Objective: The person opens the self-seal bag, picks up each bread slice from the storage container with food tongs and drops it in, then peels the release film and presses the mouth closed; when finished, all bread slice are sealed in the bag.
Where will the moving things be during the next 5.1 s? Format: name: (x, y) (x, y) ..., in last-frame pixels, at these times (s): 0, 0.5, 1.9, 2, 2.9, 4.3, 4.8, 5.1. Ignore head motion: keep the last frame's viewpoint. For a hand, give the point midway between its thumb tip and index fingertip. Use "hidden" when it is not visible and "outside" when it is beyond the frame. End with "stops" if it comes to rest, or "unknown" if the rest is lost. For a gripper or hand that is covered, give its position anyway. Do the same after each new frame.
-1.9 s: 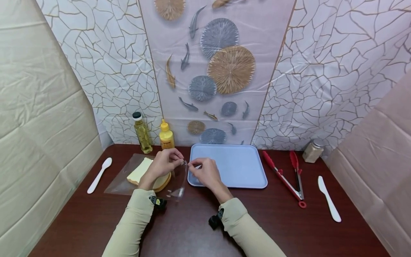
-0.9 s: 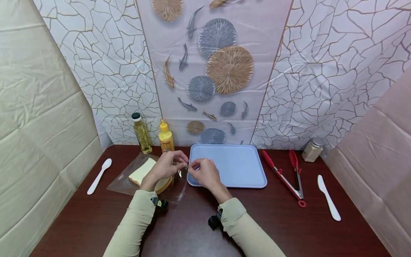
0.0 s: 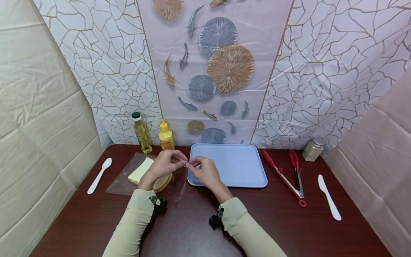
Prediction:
thin clear release film strip: hidden hidden (197, 183) (198, 183) (198, 190) (197, 193) (201, 197) (211, 197)
right hand: (191, 164) (192, 165) (210, 179) (212, 181) (216, 191) (218, 197) (230, 199) (243, 201)

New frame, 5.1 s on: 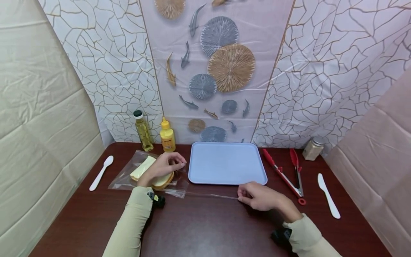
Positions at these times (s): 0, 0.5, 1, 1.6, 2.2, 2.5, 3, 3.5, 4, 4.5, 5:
clear self-seal bag with bread slices: (152, 173) (152, 174) (152, 174) (156, 172) (168, 166) (174, 163) (193, 158) (213, 159) (213, 165) (217, 158) (218, 164)
thin clear release film strip: (211, 195) (221, 196) stops
left hand: (189, 164) (189, 161) (183, 151) (179, 151) (180, 138) (179, 135) (178, 129) (187, 128) (197, 134) (197, 133) (189, 129)
right hand: (244, 198) (254, 198) (239, 184) (198, 194) (191, 180) (200, 171) (222, 149) (246, 136) (240, 139) (248, 138) (255, 135)

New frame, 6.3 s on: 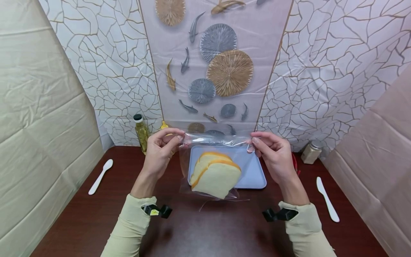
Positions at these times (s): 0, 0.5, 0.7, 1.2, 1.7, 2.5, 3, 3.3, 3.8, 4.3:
clear self-seal bag with bread slices: (216, 169) (216, 167) (217, 171) (216, 169) (215, 172) (217, 171) (218, 165) (214, 167) (169, 182) (156, 184)
left hand: (187, 135) (187, 138) (187, 139) (187, 141) (186, 141) (191, 144) (193, 139) (190, 138) (152, 143) (148, 154)
right hand: (256, 138) (260, 142) (260, 143) (262, 145) (262, 145) (257, 148) (256, 142) (251, 143) (208, 151) (186, 156)

